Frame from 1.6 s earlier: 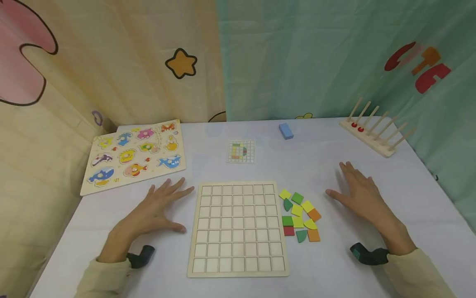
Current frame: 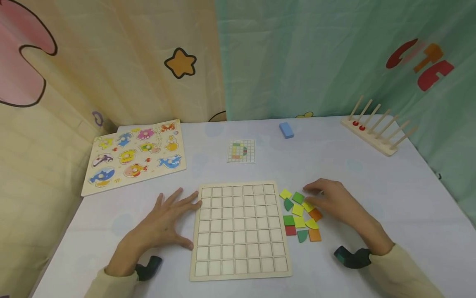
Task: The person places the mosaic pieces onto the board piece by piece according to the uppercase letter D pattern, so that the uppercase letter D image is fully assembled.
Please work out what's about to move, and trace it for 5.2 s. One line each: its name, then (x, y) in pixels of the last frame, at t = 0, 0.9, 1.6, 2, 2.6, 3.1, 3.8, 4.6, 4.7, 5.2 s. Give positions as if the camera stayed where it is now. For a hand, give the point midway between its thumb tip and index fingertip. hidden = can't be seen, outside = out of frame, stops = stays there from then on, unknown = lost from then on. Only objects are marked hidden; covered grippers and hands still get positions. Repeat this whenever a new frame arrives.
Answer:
green square tile: (298, 198) (298, 196) (293, 191) (280, 191) (256, 198) (242, 201) (235, 200) (218, 203) stops
right hand: (305, 196) (297, 198) (292, 193) (280, 194) (255, 199) (242, 200) (233, 201) (215, 204) stops

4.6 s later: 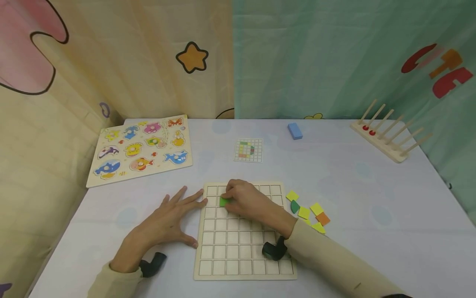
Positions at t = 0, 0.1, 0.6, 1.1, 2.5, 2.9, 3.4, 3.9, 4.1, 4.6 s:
right hand: (221, 202) (220, 202) (218, 202) (219, 202) (272, 204) (291, 206) (294, 216) (293, 226) (293, 227) (293, 223)

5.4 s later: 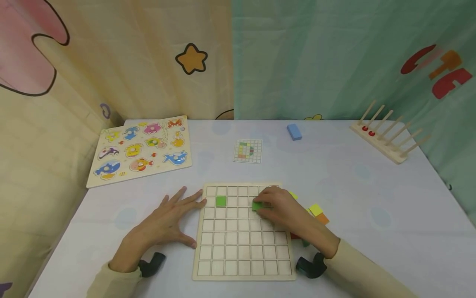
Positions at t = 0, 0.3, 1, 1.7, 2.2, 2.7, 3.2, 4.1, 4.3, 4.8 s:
green square tile: (257, 206) (244, 204) (233, 201) stops
yellow square tile: hidden hidden hidden hidden hidden hidden (305, 213) (305, 208) (304, 204) (281, 201)
right hand: (255, 209) (241, 206) (228, 203) (228, 203) (243, 205) (275, 212) (300, 217) (306, 212) (305, 209) (282, 206)

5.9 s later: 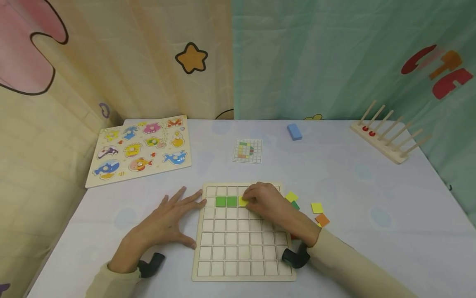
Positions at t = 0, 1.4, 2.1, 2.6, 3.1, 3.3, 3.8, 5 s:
right hand: (242, 204) (274, 206) (295, 212) (295, 209) (298, 214) (297, 213) (297, 213) (293, 215)

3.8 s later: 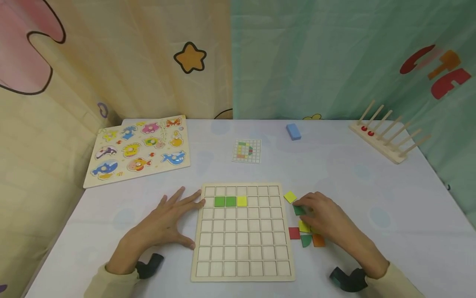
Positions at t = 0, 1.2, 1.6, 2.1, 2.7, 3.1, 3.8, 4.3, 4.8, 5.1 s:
dark green quarter-circle tile: (299, 211) (295, 212) (293, 209) (272, 209) (257, 212) (253, 212) stops
right hand: (296, 213) (293, 215) (290, 211) (268, 210) (253, 213) (249, 214) (249, 215) (258, 216) (284, 216) (293, 225)

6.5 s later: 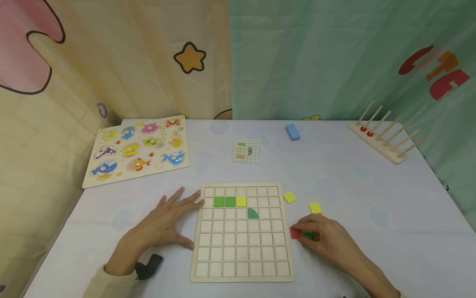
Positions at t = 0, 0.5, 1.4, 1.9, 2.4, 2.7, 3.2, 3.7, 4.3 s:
red square tile: (296, 233) (290, 227) (257, 225) stops
right hand: (295, 237) (288, 230) (255, 229) (253, 228) (253, 229) (253, 230) (259, 231) (277, 232) (307, 234)

